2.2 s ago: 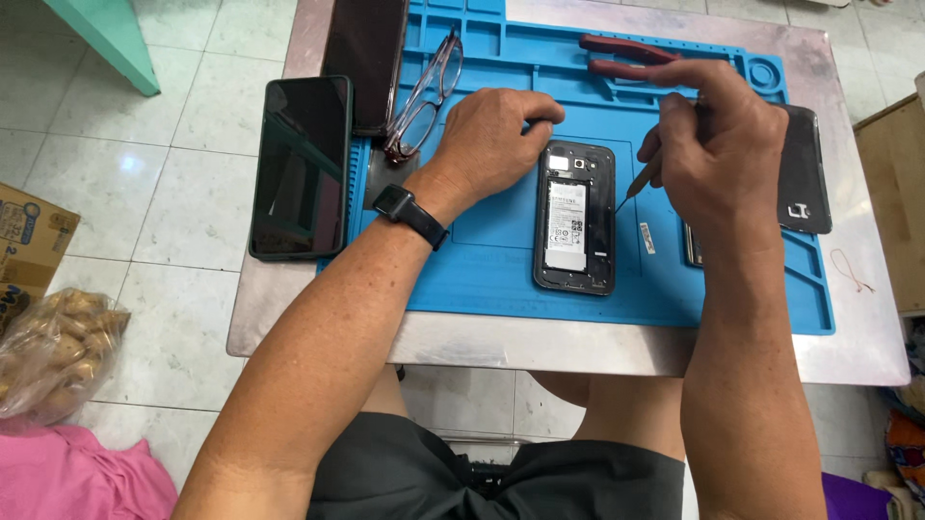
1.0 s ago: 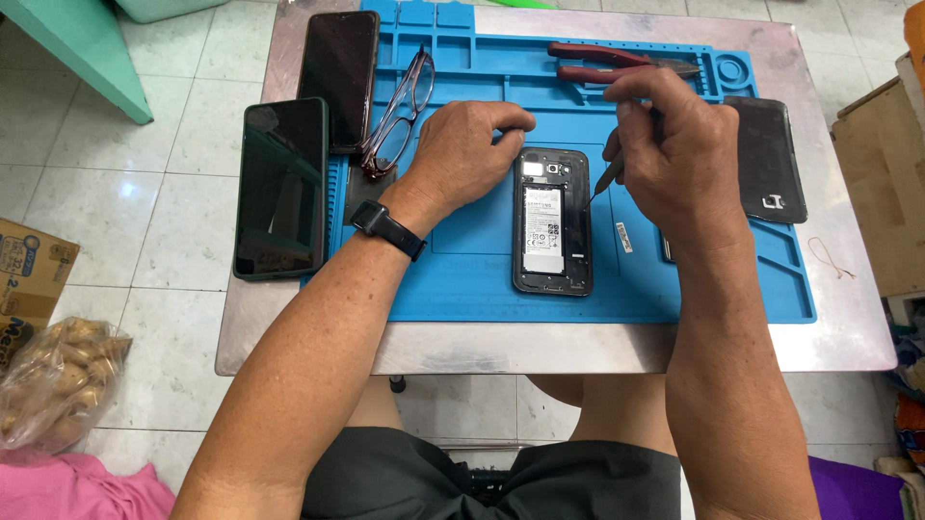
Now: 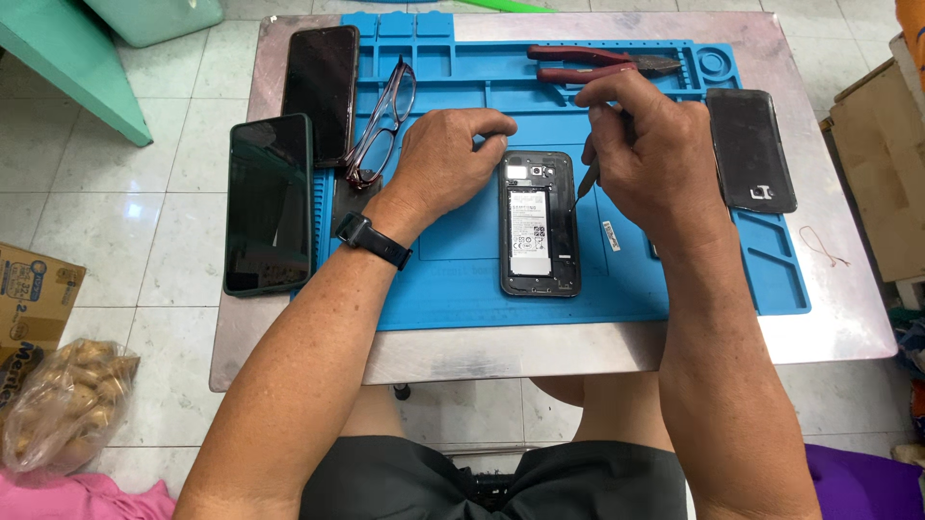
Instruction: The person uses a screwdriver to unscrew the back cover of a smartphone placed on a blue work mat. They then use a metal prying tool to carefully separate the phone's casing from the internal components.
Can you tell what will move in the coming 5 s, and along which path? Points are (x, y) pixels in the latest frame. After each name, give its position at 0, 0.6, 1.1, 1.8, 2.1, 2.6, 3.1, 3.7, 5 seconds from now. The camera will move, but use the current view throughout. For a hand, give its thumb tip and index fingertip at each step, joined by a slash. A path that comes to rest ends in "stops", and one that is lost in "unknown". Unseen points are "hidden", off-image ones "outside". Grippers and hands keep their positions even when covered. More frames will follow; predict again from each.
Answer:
right hand: (598, 109)/(581, 106) (595, 126)/(578, 122) (603, 118)/(591, 109) (593, 118)/(583, 111) (589, 120)/(579, 111) (591, 167)/(580, 117) (591, 153)/(611, 130) (593, 168)/(578, 119) (590, 167)/(579, 125)

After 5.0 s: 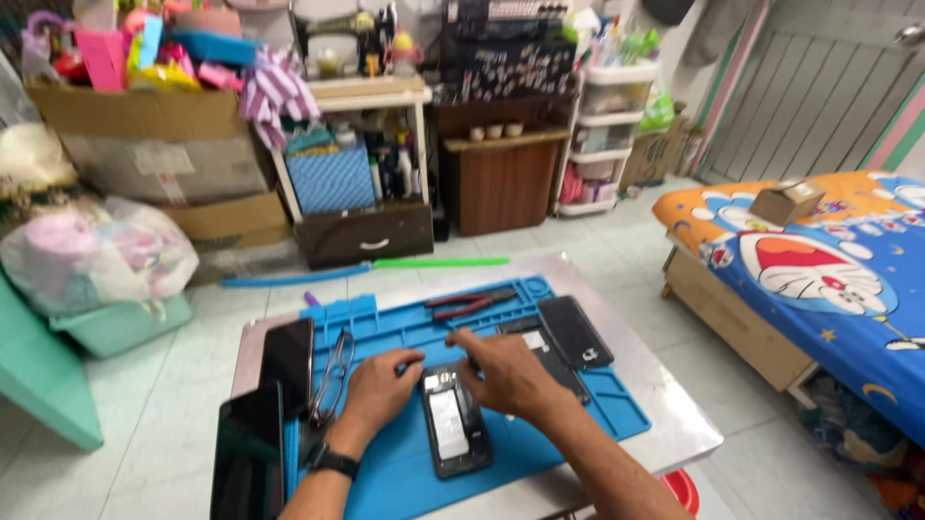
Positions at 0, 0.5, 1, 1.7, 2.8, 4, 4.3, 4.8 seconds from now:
right hand: (463, 365)/(447, 343) (464, 361)/(451, 345) (453, 363)/(452, 341) (471, 351)/(464, 331) (470, 350)/(466, 326) (473, 352)/(466, 325) (470, 345)/(462, 321) (467, 355)/(456, 335)

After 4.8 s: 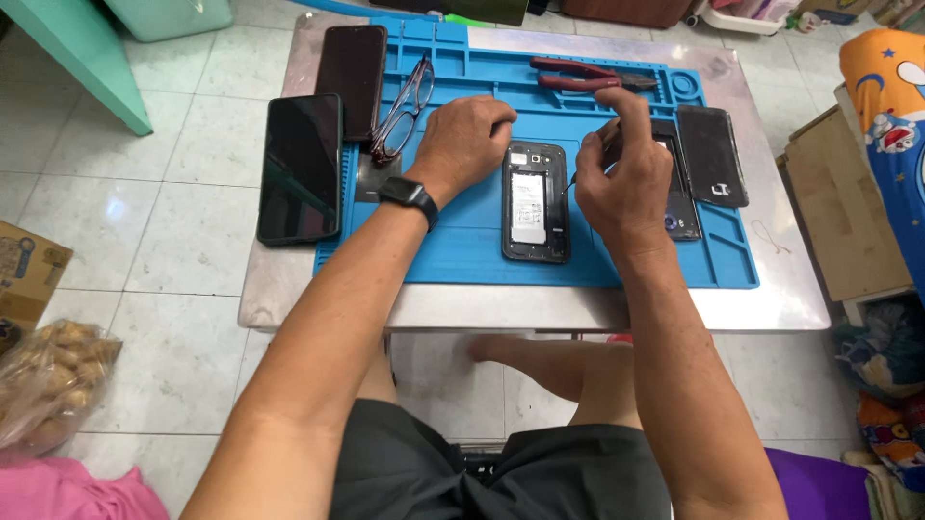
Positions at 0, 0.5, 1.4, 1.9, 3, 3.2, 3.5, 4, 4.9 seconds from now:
slim metal precision screwdriver: (600, 153) (607, 153) (612, 154) (612, 154) (616, 155) stops
left hand: (500, 122)/(511, 127) (501, 116)/(509, 119) (504, 132)/(512, 127) (504, 138)/(512, 137) (506, 140)/(514, 139) (508, 138)/(515, 136) (509, 139)/(515, 137) (522, 125)/(518, 113) (527, 108)/(517, 104)
right hand: (594, 137)/(596, 102) (607, 137)/(614, 99) (601, 148)/(618, 110) (600, 152)/(616, 116) (608, 153)/(623, 115) (609, 154)/(624, 115) (608, 151)/(625, 112) (612, 150)/(628, 113) (613, 152)/(636, 105)

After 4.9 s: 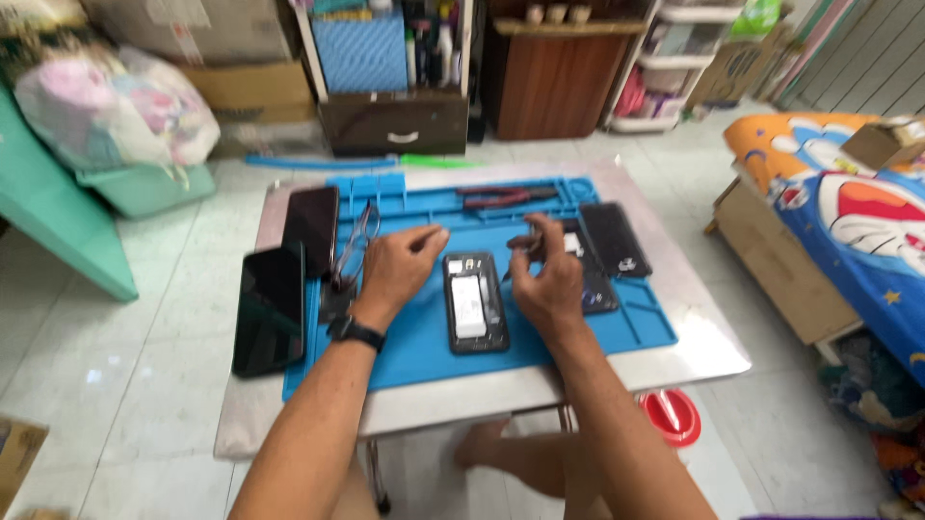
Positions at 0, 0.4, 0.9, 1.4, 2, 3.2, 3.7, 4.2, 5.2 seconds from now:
left hand: (446, 231)/(442, 227) (443, 241)/(445, 234) (425, 234)/(428, 229) (421, 237)/(433, 219) (428, 247)/(434, 242) stops
right hand: (521, 253)/(526, 216) (522, 247)/(528, 212) (519, 248)/(527, 209) (504, 240)/(508, 207) (514, 248)/(518, 214) stops

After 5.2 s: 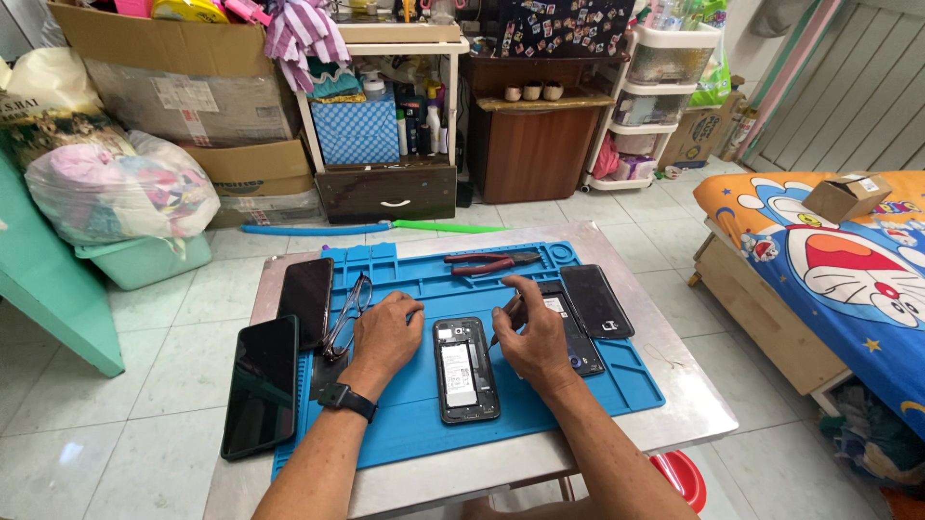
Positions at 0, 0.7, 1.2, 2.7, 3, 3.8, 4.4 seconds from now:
slim metal precision screwdriver: (513, 318) (500, 325) (492, 323) stops
right hand: (497, 312)/(502, 282) (505, 315)/(499, 273) (489, 307)/(490, 276) (485, 309)/(481, 280) stops

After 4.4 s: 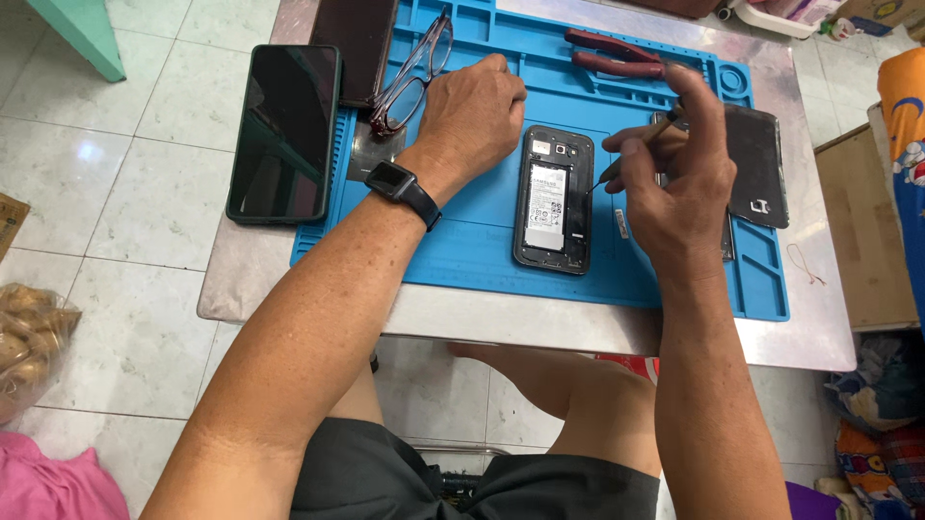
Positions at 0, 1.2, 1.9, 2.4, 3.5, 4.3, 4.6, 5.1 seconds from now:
right hand: (635, 145)/(671, 73) (617, 159)/(661, 72) (624, 156)/(664, 74) (624, 142)/(678, 69) (629, 157)/(658, 87) (625, 145)/(673, 79) (622, 148)/(667, 84) (626, 143)/(670, 76)

